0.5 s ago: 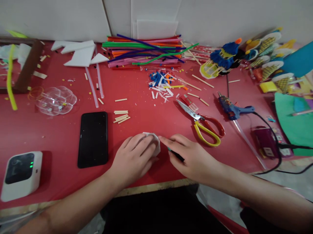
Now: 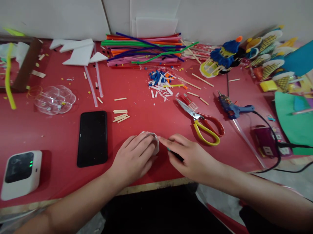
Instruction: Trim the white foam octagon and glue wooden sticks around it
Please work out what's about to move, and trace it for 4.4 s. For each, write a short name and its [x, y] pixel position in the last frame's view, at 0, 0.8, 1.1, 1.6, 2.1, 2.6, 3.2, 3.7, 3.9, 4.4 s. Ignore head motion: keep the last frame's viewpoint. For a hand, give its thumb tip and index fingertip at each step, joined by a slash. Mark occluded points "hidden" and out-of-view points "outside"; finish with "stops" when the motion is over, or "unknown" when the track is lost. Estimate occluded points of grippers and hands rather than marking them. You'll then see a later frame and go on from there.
green and black utility knife: [177, 155] [181, 146] [186, 154] [177, 153] [175, 157] [173, 155] [176, 156] [173, 158] [172, 158] [177, 164]
left hand: [152, 154]/[156, 145] [152, 158]/[152, 141] [153, 155]/[155, 149] [150, 154]/[153, 141] [150, 155]/[153, 142] [149, 155]/[153, 142] [150, 154]/[153, 143] [144, 154]/[153, 143] [144, 154]/[153, 142] [150, 152]/[153, 141]
right hand: [170, 155]/[156, 138] [172, 145]/[160, 130] [171, 147]/[158, 133] [172, 152]/[156, 137] [171, 154]/[154, 140] [169, 157]/[154, 143] [170, 152]/[153, 140] [168, 154]/[152, 141] [169, 155]/[150, 141] [175, 162]/[154, 152]

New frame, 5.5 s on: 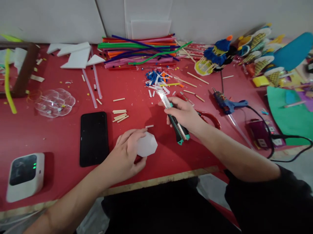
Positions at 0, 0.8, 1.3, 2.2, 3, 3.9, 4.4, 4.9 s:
green and black utility knife: [174, 118] [173, 130] [177, 149] [175, 155] [172, 154] [178, 164] [181, 149] [161, 88]
left hand: [144, 154]/[148, 135] [145, 152]/[147, 133] [152, 154]/[152, 135] [148, 151]/[153, 138] [143, 152]/[153, 139] [149, 152]/[154, 137] [145, 156]/[155, 147] [146, 151]/[140, 132]
right hand: [164, 112]/[160, 106] [168, 129]/[160, 111] [171, 147]/[160, 134] [170, 150]/[156, 137] [171, 159]/[150, 159] [175, 159]/[157, 146] [167, 142]/[169, 144] [152, 79]/[155, 78]

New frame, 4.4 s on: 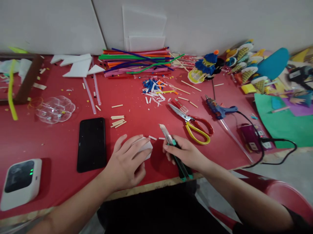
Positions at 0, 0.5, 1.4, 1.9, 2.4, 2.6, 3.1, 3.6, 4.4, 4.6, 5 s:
white foam octagon: [144, 148] [141, 147] [143, 142] [143, 148] [144, 150] [146, 148] [142, 136] [142, 144] stops
green and black utility knife: [176, 153] [157, 96] [167, 137] [172, 136] [172, 146] [173, 145] [178, 150] [169, 151] [166, 153] stops
left hand: [142, 161]/[151, 151] [143, 155]/[137, 137] [141, 142]/[137, 125] [143, 148]/[134, 137] [151, 163]/[143, 139] [149, 161]/[147, 144] [136, 144]/[135, 130] [146, 156]/[154, 149] [144, 156]/[149, 142] [144, 156]/[149, 143] [141, 157]/[148, 144]
right hand: [163, 146]/[165, 148] [149, 87]/[151, 87] [152, 139]/[155, 134] [166, 136]/[162, 130] [167, 144]/[160, 140] [167, 142]/[162, 136] [173, 146]/[168, 142] [166, 151]/[156, 139] [163, 151]/[153, 141] stops

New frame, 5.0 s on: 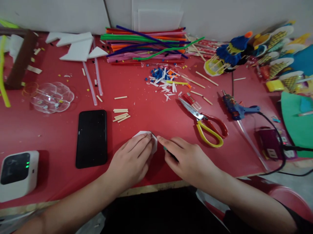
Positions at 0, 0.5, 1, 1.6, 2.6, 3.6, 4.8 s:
white foam octagon: [147, 142] [147, 141] [147, 142] [148, 141] [147, 142] [147, 142] [129, 136]
green and black utility knife: [171, 155] [170, 154] [169, 152] [168, 152] [168, 153] [180, 166] [186, 132]
left hand: [145, 157]/[153, 142] [146, 155]/[154, 141] [145, 156]/[154, 141] [144, 157]/[154, 142] [144, 157]/[155, 141] [152, 154]/[157, 140] [113, 126]/[134, 120]
right hand: [170, 150]/[157, 139] [167, 150]/[154, 136] [167, 149]/[154, 135] [167, 149]/[154, 136] [167, 149]/[154, 137] [179, 163]/[164, 150] [174, 121]/[164, 108]

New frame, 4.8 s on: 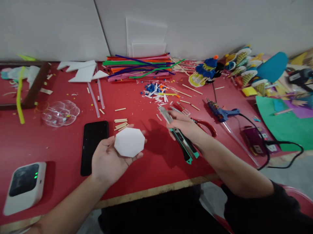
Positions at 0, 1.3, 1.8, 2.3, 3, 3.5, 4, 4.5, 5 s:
white foam octagon: [130, 142] [145, 151] stops
green and black utility knife: [179, 136] [168, 141] [170, 157] [170, 159] [168, 160] [168, 160] [168, 160] [167, 159] [171, 160]
left hand: [116, 134]/[133, 128] [143, 153]/[143, 137] [148, 159]/[151, 147] stops
right hand: [168, 127]/[159, 116] [163, 141]/[153, 129] [166, 155]/[152, 145] [166, 156]/[152, 145] [163, 159]/[150, 146] [164, 157]/[150, 145] stops

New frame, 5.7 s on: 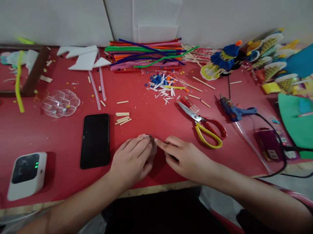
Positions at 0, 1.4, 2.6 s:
green and black utility knife: [174, 157] [186, 152] [172, 96]
left hand: [149, 155]/[154, 142] [147, 156]/[153, 143] [147, 154]/[147, 134]
right hand: [166, 154]/[153, 142] [178, 150]/[170, 138] [168, 78]/[167, 80]

